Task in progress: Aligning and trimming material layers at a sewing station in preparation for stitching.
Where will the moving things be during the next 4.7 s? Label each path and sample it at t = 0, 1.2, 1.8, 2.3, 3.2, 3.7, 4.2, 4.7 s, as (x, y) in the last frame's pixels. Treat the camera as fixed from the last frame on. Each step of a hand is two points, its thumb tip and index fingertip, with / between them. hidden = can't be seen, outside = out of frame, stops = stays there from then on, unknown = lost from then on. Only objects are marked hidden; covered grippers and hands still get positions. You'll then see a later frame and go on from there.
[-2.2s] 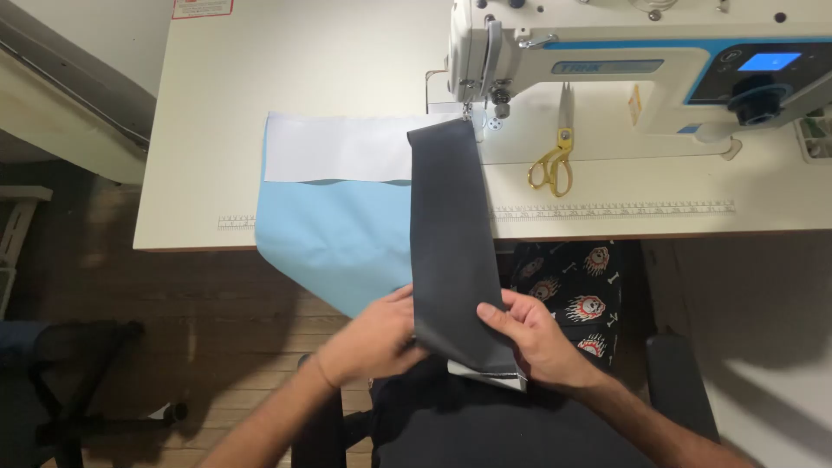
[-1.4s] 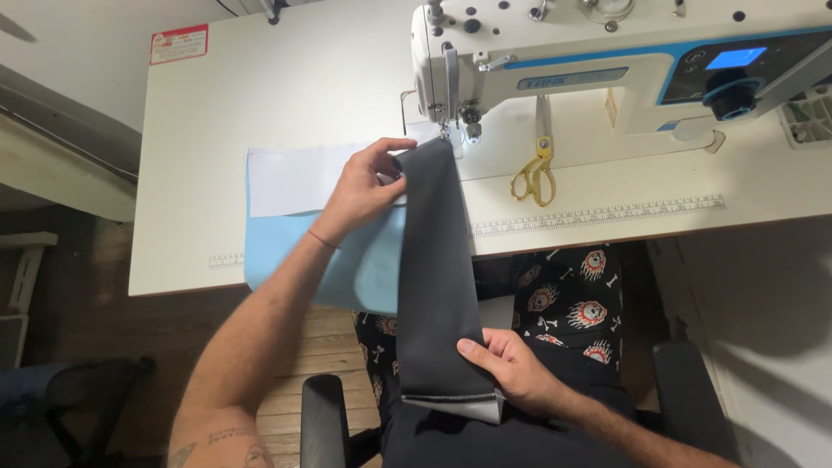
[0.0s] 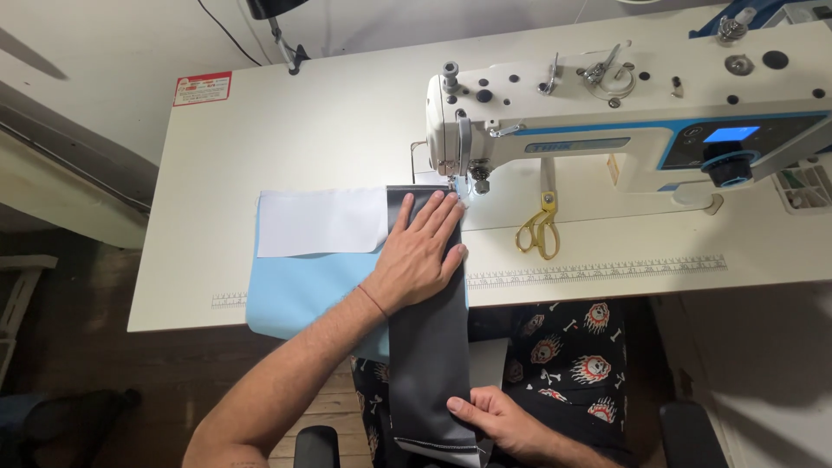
black strip with white end: (429, 319) (426, 309) (427, 306) (428, 306) (430, 305) (431, 299) stops
left hand: (464, 248)/(463, 203) (460, 246)/(463, 197) (465, 249)/(462, 199) (461, 249)/(460, 202) (461, 250)/(444, 194) (465, 253)/(445, 195) (458, 253)/(436, 195) (457, 252)/(435, 194)
right hand: (450, 403)/(471, 428) (452, 336)/(460, 349) (450, 342)/(484, 363) (456, 339)/(483, 367) (465, 352)/(482, 378) (627, 219)/(662, 195) (652, 220)/(659, 208) (653, 221)/(660, 208)

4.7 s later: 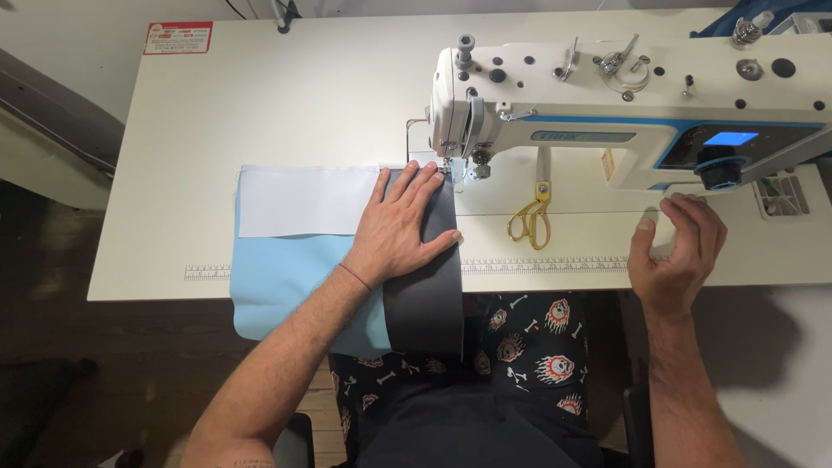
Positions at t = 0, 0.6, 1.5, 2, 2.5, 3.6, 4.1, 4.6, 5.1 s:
black strip with white end: (422, 281) (423, 275) (425, 274) (425, 278) (426, 277) (426, 275) (426, 272) (426, 270) (428, 265)
light blue panel with white band: (318, 256) (319, 250) (321, 247) (320, 247) (321, 248) (322, 245) (322, 242) (323, 239) (325, 234)
left hand: (459, 236)/(439, 175) (458, 232)/(438, 169) (460, 231)/(442, 167) (460, 234)/(443, 168) (466, 233)/(446, 169) (463, 231)/(445, 162) (463, 227)/(445, 159) (461, 222)/(444, 155) (462, 218)/(442, 153)
right hand: (655, 218)/(663, 205) (643, 214)/(644, 215) (449, 308)/(478, 334) (447, 312)/(479, 340) (454, 327)/(451, 336) (451, 314)/(472, 344) (451, 310)/(471, 340) (450, 306)/(474, 336) (452, 301)/(473, 332)

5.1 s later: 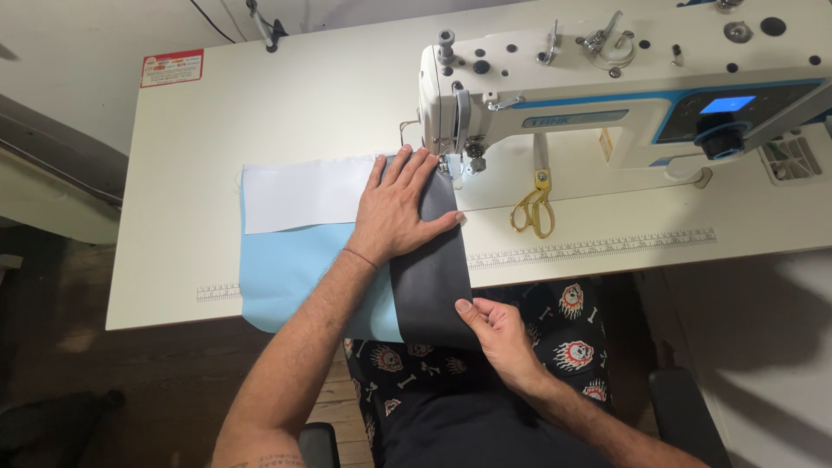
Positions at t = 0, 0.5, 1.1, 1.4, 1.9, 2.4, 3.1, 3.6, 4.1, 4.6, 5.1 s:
light blue panel with white band: (325, 247) (325, 241) (326, 246) (326, 252) (329, 247) (328, 251) (327, 260) (326, 265) (325, 261) (323, 254) (321, 248)
left hand: (459, 218)/(433, 156) (461, 210)/(433, 153) (458, 235)/(433, 171) (456, 245)/(442, 191) (450, 245)/(446, 191) (447, 248)/(454, 200) (447, 249)/(455, 202) (446, 250)/(453, 203) (445, 247)/(452, 199) (443, 240)/(449, 193) (443, 233)/(435, 177)
right hand: (458, 302)/(482, 331) (466, 303)/(459, 315) (452, 317)/(446, 309) (454, 320)/(446, 309) (463, 328)/(446, 323) (463, 345)/(459, 353) (465, 362)/(503, 380) (464, 362)/(491, 382) (463, 361)/(461, 372) (461, 352)/(471, 372) (460, 347)/(452, 353)

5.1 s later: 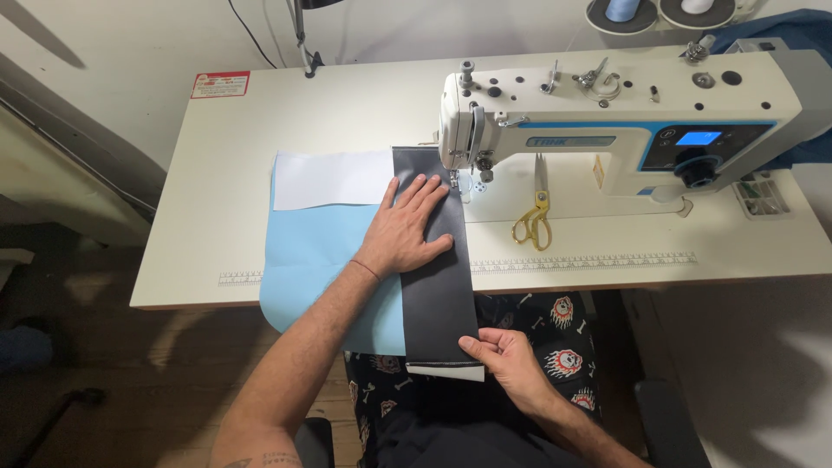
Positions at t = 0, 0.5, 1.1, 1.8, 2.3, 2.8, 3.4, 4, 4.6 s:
black strip with white end: (435, 254) (433, 246) (435, 240) (437, 236) (434, 233) (431, 223) (428, 213) (430, 204) (435, 197)
light blue panel with white band: (338, 243) (341, 237) (343, 231) (345, 230) (340, 232) (338, 224) (337, 215) (340, 207) (348, 199)
left hand: (450, 238)/(445, 189) (449, 233)/(446, 180) (452, 230)/(448, 176) (435, 256)/(424, 207) (432, 254)/(422, 206) (430, 245)/(418, 197) (432, 234)/(417, 188) (433, 229)/(417, 182) (459, 262)/(448, 212)
right hand: (460, 340)/(452, 347) (461, 334)/(468, 338) (466, 326)/(458, 320) (467, 324)/(451, 321) (465, 322)/(451, 317) (463, 311)/(450, 306) (462, 300)/(458, 297) (468, 295)/(461, 304) (470, 305)/(463, 306)

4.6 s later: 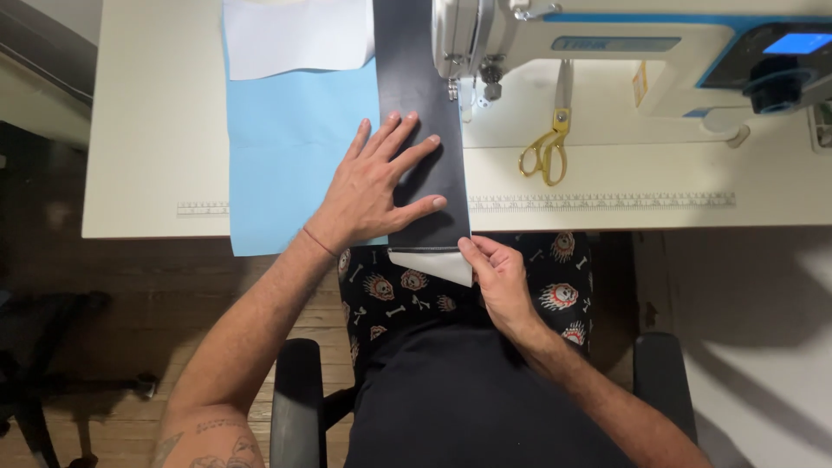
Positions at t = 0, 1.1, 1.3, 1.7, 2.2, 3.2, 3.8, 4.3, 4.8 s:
black strip with white end: (424, 120) (416, 125) (414, 124) (413, 119) (415, 112) (417, 106) (419, 108) (419, 102) (419, 91)
light blue panel with white band: (312, 124) (302, 131) (302, 131) (304, 128) (304, 118) (307, 112) (307, 108) (306, 103) (305, 92)
left hand: (447, 205)/(438, 141) (440, 217)/(440, 147) (441, 215)/(442, 149) (441, 200)/(440, 143) (439, 190)/(440, 133) (361, 203)/(341, 145) (360, 195)/(339, 140) (365, 195)/(338, 137) (365, 185)/(337, 124)
right hand: (460, 247)/(453, 246) (452, 273)/(460, 209) (442, 284)/(449, 218) (440, 277)/(450, 214) (431, 282)/(451, 204) (447, 255)/(448, 257) (458, 258)/(458, 263) (457, 257)/(457, 262) (457, 252)/(457, 255)

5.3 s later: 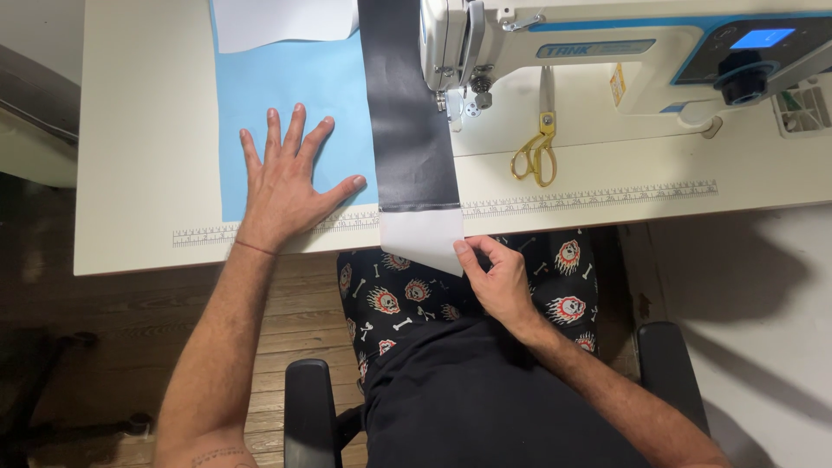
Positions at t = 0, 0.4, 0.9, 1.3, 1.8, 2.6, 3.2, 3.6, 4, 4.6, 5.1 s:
black strip with white end: (408, 85) (406, 82) (406, 79) (406, 74) (408, 62) (405, 44) (403, 29) (403, 22) (403, 15) (400, 10) (397, 4)
light blue panel with white band: (299, 92) (299, 88) (298, 85) (299, 80) (300, 68) (298, 51) (298, 40) (297, 32) (295, 21) (292, 12) (291, 11)
left hand: (364, 181)/(331, 121) (365, 178)/(331, 118) (363, 175)/(330, 114) (364, 172)/(331, 110) (365, 158)/(331, 97) (360, 138)/(330, 75) (361, 123)/(329, 61) (360, 113)/(327, 53) (359, 102)/(329, 40) (336, 112)/(317, 70) (291, 148)/(263, 115)
right hand: (460, 245)/(458, 252) (456, 245)/(455, 252) (458, 243)/(456, 253) (459, 242)/(456, 253) (459, 241)/(457, 253) (457, 240)/(460, 259) (457, 240)/(460, 257) (458, 240)/(461, 258) (459, 239)/(459, 255) (456, 252)/(460, 265) (446, 267)/(452, 267)

